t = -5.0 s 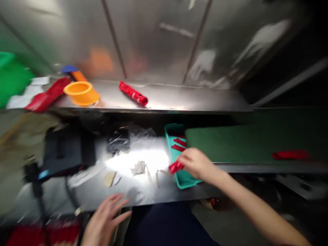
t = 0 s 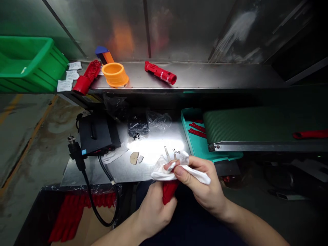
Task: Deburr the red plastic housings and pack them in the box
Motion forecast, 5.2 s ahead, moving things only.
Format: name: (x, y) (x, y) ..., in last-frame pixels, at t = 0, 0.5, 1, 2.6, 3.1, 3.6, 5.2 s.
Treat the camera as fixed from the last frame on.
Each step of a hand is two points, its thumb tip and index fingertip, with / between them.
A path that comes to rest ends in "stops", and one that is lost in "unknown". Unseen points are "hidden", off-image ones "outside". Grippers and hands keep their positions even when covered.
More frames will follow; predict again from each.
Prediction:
red plastic housing: (171, 184) (171, 211) (172, 195) (188, 223) (183, 223) (179, 223) (166, 173)
white cloth glove: (177, 171) (186, 199) (188, 189) (201, 209) (199, 230) (203, 226) (175, 167)
left hand: (173, 194)/(180, 184) (174, 211)/(183, 208) (172, 200)/(180, 191) (180, 214)/(181, 215) unknown
right hand: (174, 170)/(169, 171) (201, 207)/(183, 195) (201, 191)/(200, 183) (192, 202)/(190, 208) (196, 212)/(188, 214) (211, 229)/(194, 205) (172, 161)/(172, 170)

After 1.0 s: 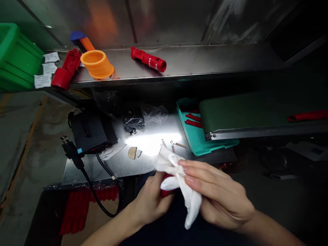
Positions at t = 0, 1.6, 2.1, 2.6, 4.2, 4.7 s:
red plastic housing: (167, 186) (183, 211) (179, 211) (176, 211) (162, 166) (129, 164)
white cloth glove: (179, 181) (193, 199) (191, 220) (194, 216) (169, 159) (155, 155)
left hand: (168, 191)/(175, 182) (175, 204)/(175, 205) unknown
right hand: (193, 181)/(188, 175) (183, 193)/(181, 199) (187, 202)/(178, 206) (201, 218)/(181, 198) (165, 154)/(167, 162) (156, 148)/(158, 157)

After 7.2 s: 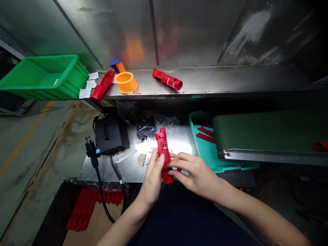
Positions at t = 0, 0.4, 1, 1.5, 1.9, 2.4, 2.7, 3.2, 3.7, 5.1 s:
red plastic housing: hidden (149, 151) (140, 148) (143, 149) (142, 157) (154, 156) (168, 159) (163, 161) (157, 162) (151, 161)
small cutting nippers: hidden hidden hidden (178, 154) (183, 156) (194, 165) (181, 173) (175, 174) (169, 175) (190, 158)
small black clip: hidden (158, 165) (150, 160) (147, 160) (146, 167) (156, 170) (170, 173) (166, 177) hidden (149, 174)
right hand: (170, 171)/(165, 169) (161, 169)/(158, 162) (154, 162)/(153, 151) (170, 152)/(173, 147) (178, 159)/(181, 155) (189, 171)/(184, 165) (189, 174)/(185, 172) (185, 176)/(180, 171) (176, 176)/(172, 174) (188, 151)/(179, 155)

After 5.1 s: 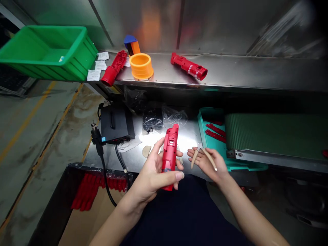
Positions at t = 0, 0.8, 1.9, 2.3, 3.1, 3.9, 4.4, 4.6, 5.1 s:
red plastic housing: (170, 156) (195, 182) (191, 181) (191, 182) (186, 185) stops
small cutting nippers: (201, 155) (207, 191) (201, 189) (197, 189) (189, 190) (194, 187) (193, 188) (192, 187) (190, 188)
small black clip: (168, 170) (188, 199) (186, 195) (186, 194) (181, 196) stops
left hand: (186, 174)/(171, 137) (210, 220)/(215, 171) (202, 214)/(210, 180) (200, 212)/(206, 183) (191, 208)/(198, 186) (192, 211)/(200, 179) (194, 210)/(200, 180) (193, 210)/(198, 182) (191, 209)/(196, 184)
right hand: (201, 147)/(189, 150) (211, 177)/(206, 169) (205, 175)/(207, 171) (201, 171)/(203, 170) (193, 172)/(196, 170) (196, 172)/(197, 170) (197, 175)/(199, 172) (196, 176)/(199, 172) (194, 176)/(197, 172)

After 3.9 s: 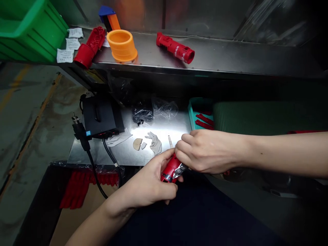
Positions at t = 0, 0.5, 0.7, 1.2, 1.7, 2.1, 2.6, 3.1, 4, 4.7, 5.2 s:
red plastic housing: (173, 165) (173, 166) (173, 167) (172, 167) (170, 170) (168, 173) (165, 159) (159, 148) (172, 147) (127, 152) (119, 151)
small cutting nippers: (180, 170) (179, 170) (178, 170) (177, 171) (174, 174) (171, 178) (173, 166) (193, 150) (189, 150) (180, 149) (180, 149)
craft knife with cream handle: (170, 141) (170, 141) (170, 141) (170, 141) (170, 141) (170, 141) (170, 141) (170, 141) hidden (166, 143) (175, 136)
small black clip: (168, 178) (168, 178) (167, 178) (167, 178) (167, 180) (164, 183) (159, 177) (163, 174) (170, 167) hidden hidden
left hand: (178, 192)/(187, 162) (179, 191)/(186, 163) (179, 191)/(185, 165) (178, 191)/(183, 167) (176, 191)/(181, 169) (175, 195)/(181, 169) (172, 186)/(174, 148) (167, 157)/(164, 134) (177, 177)/(178, 133) (132, 148)/(138, 134) (125, 138)/(130, 146)
right hand: (182, 156)/(185, 155) (184, 158)/(186, 156) (183, 160)/(186, 157) (181, 160)/(184, 156) (179, 159)/(181, 155) (174, 166)/(179, 159) (175, 151)/(179, 149) (195, 147)/(182, 139) (189, 155)/(186, 145) (163, 142)/(165, 140) (170, 131)/(164, 121)

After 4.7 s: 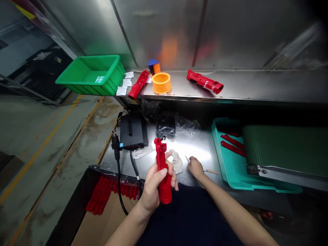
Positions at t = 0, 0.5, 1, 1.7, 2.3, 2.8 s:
red plastic housing: (163, 171) (156, 168) (196, 179) (223, 194) (220, 194) (222, 192)
craft knife with cream handle: (189, 161) (211, 164) (294, 198) outside (325, 240) outside
left hand: (168, 168)/(172, 154) (162, 158)/(164, 165) (226, 199)/(214, 163) (256, 221)/(248, 183) (255, 225)/(244, 188) (259, 225)/(247, 188)
right hand: (185, 161)/(187, 159) (205, 158)/(196, 145) (246, 188)/(254, 188) (255, 216)/(267, 210) (252, 213)/(260, 206) (252, 211)/(259, 203)

